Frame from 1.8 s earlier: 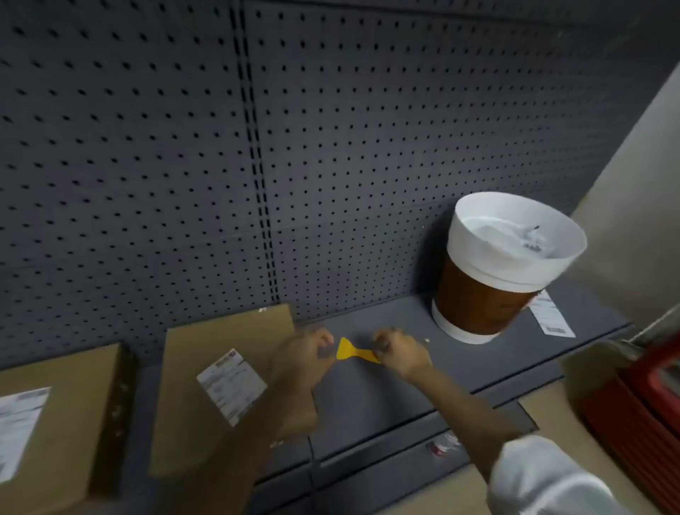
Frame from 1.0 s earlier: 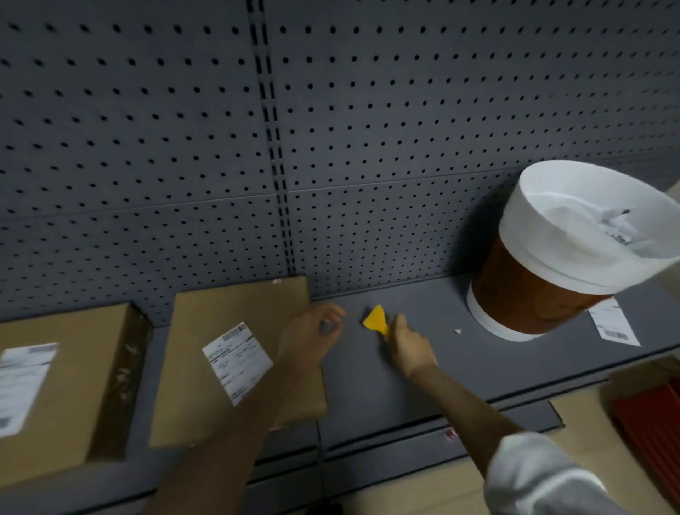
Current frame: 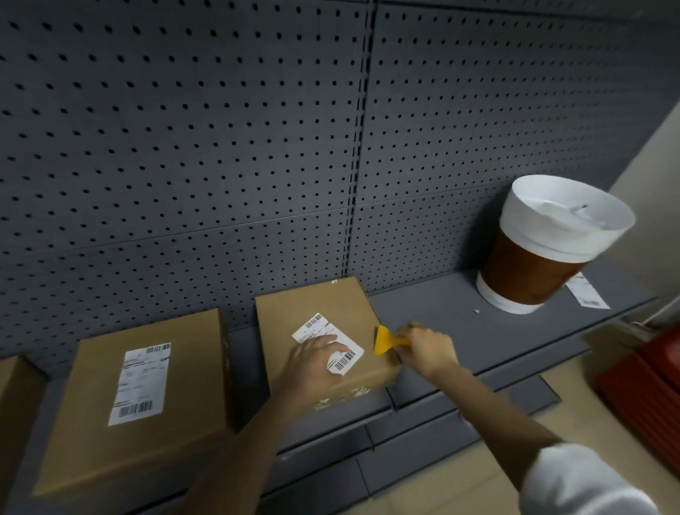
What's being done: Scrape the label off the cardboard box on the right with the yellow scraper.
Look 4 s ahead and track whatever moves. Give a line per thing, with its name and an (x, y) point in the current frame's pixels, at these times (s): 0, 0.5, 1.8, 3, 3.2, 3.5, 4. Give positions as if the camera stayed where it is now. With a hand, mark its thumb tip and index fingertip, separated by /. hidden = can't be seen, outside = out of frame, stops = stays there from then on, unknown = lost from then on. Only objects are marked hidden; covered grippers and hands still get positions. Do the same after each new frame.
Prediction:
yellow plastic scraper: (387, 341) (370, 342) (381, 334) (361, 329) (350, 322) (326, 301) (316, 304)
white shipping label: (328, 342) (328, 342) (327, 338) (274, 266) (268, 298) (262, 329) (244, 364)
left hand: (344, 375)/(348, 347) (357, 376)/(348, 340) (337, 363)/(340, 352) (253, 261)/(255, 260) (252, 290)/(261, 288) (246, 315)/(252, 309) (233, 316)/(242, 330)
right hand: (397, 343)/(394, 330) (383, 349)/(377, 335) (392, 330)/(387, 329) (373, 319)/(367, 321) (358, 319)/(355, 319) (338, 299)/(328, 291) (328, 301)/(318, 296)

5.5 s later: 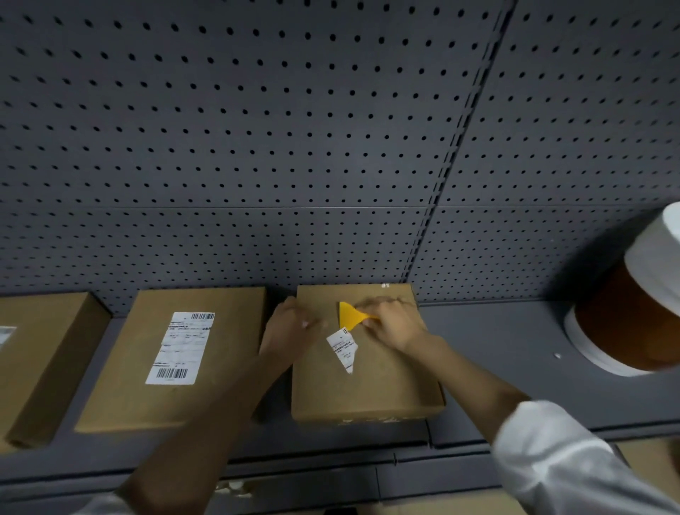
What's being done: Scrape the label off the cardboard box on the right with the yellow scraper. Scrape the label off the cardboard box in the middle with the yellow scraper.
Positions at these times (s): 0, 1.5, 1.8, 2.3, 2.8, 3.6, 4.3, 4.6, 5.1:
yellow plastic scraper: (352, 316) (369, 321) (368, 319) (358, 322) (341, 355) (228, 335) (229, 319) (239, 319) (227, 332)
white shipping label: hidden (322, 329) (292, 309) (294, 307) (231, 311) (136, 317) (143, 319) (150, 323) (149, 327)
left hand: (322, 320)/(308, 330) (310, 315)/(308, 326) (302, 310)/(300, 307) (319, 309)/(312, 294) (256, 377)/(264, 396) (136, 318)/(137, 330) (157, 322)/(147, 327) (161, 345)/(158, 318) (162, 337)/(169, 307)
right hand: (367, 317)/(358, 306) (384, 326)/(376, 316) (382, 321)/(378, 311) (375, 320)/(363, 308) (356, 354)/(343, 338) (235, 338)/(235, 319) (235, 325)/(239, 308) (245, 326)/(251, 313) (234, 338)/(241, 324)

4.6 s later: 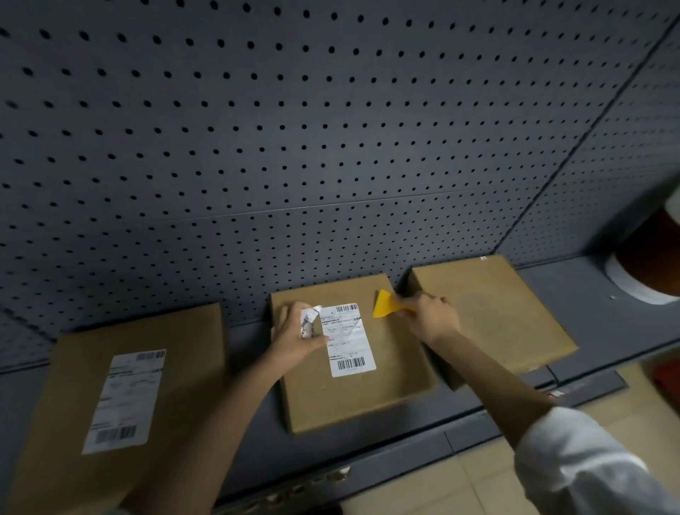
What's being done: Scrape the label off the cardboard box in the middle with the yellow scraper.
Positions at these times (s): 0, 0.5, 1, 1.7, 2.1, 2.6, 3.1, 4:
yellow plastic scraper: (386, 305) (379, 318) (392, 341) (393, 355) (402, 358) (395, 355) (387, 350) (389, 349)
left hand: (329, 340)/(314, 315) (333, 331)/(324, 302) (323, 320)/(321, 333) (362, 377)/(361, 337) (365, 379)/(359, 344) (366, 380)/(360, 346) (373, 378)/(361, 345) (377, 378)/(358, 348)
right hand: (400, 309)/(393, 297) (394, 321)/(387, 309) (404, 346)/(398, 336) (408, 364)/(403, 356) (412, 365)/(410, 357) (405, 361)/(407, 352) (396, 355)/(390, 341) (398, 357)/(399, 351)

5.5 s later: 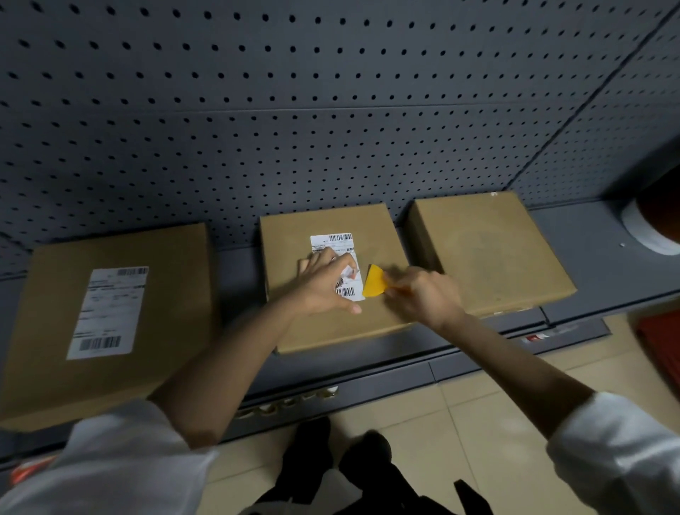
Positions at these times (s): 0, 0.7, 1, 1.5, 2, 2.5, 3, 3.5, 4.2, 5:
yellow plastic scraper: (376, 282) (378, 283) (377, 281) (380, 282) (398, 257) (378, 285) (393, 282) (389, 286) stops
left hand: (361, 312)/(352, 277) (363, 318)/(352, 278) (364, 318)/(353, 278) (365, 318)/(353, 277) (367, 306)/(354, 278) (373, 315)/(356, 281) (369, 292)/(357, 284) (357, 275)/(353, 285) (366, 288)/(356, 280) (373, 302)/(353, 288)
right hand: (386, 293)/(383, 279) (387, 288)/(387, 275) (385, 287)/(383, 276) (390, 287)/(381, 268) (408, 271)/(409, 257) (388, 294)/(391, 283) (403, 290)/(403, 276) (400, 298)/(397, 280) stops

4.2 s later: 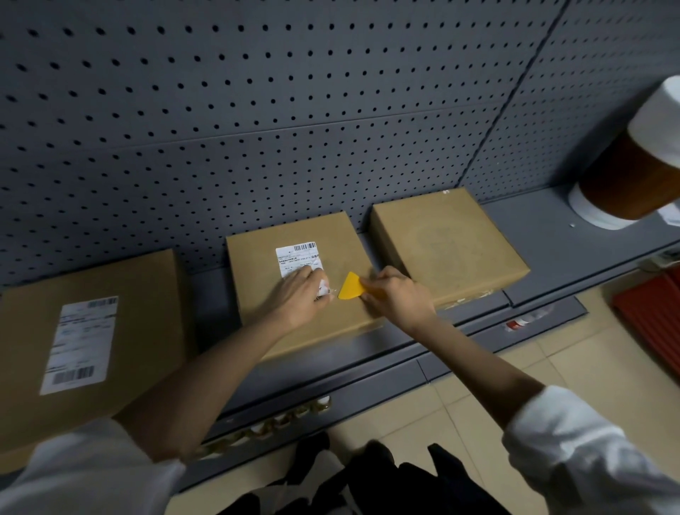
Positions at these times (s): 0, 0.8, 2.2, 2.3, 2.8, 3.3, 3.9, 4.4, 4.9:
yellow plastic scraper: (353, 287) (352, 287) (352, 287) (351, 287) (349, 288) (302, 276) (295, 270) (275, 259) (292, 255)
white shipping label: (303, 267) (304, 267) (295, 256) (291, 254) (281, 244) (269, 248) (264, 250) (249, 240) (215, 217)
left hand: (332, 292)/(323, 286) (340, 304)/(321, 294) (284, 250)/(287, 257) (277, 245)/(278, 248) (266, 234)/(269, 233) (267, 246)/(263, 240) (256, 244)/(261, 244) (240, 241)/(242, 232) (196, 212)/(202, 203)
right hand: (363, 295)/(360, 278) (362, 295)/(358, 277) (362, 296)/(358, 280) (362, 296)/(358, 280) (360, 295)/(355, 280) (311, 282)/(310, 269) (302, 271)/(310, 261) (279, 258)/(288, 252) (300, 254)/(304, 250)

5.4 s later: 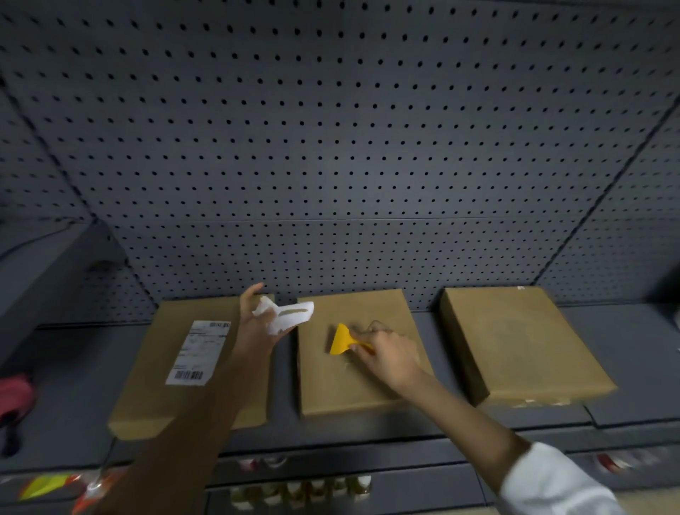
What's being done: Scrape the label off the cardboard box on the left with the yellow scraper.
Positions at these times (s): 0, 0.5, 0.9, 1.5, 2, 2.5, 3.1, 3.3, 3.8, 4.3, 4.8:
yellow plastic scraper: (343, 341) (331, 386) (267, 379) (222, 348) (242, 333) (239, 329) (232, 318) (234, 309) (224, 363) (220, 372) (218, 374)
white shipping label: (286, 314) (256, 382) (178, 370) (141, 334) (172, 326) (151, 335) (174, 328) (170, 327) (169, 330) (177, 362) (178, 363)
left hand: (274, 311)/(266, 286) (240, 369)/(237, 380) (177, 368)/(184, 358) (151, 338)/(146, 330) (191, 339)/(187, 301) (157, 316)/(161, 343) (187, 332)/(176, 325) (183, 334)/(177, 325) (183, 339)/(177, 324) (185, 368)/(191, 350) (183, 381)/(191, 360)
right hand: (351, 345)/(352, 337) (339, 390)/(336, 374) (274, 381)/(271, 366) (226, 352)/(233, 339) (247, 336)/(252, 321) (246, 332)/(244, 317) (241, 316)/(244, 315) (244, 308)/(244, 307) (226, 366)/(238, 359) (217, 380)/(230, 369) (220, 377)/(233, 371)

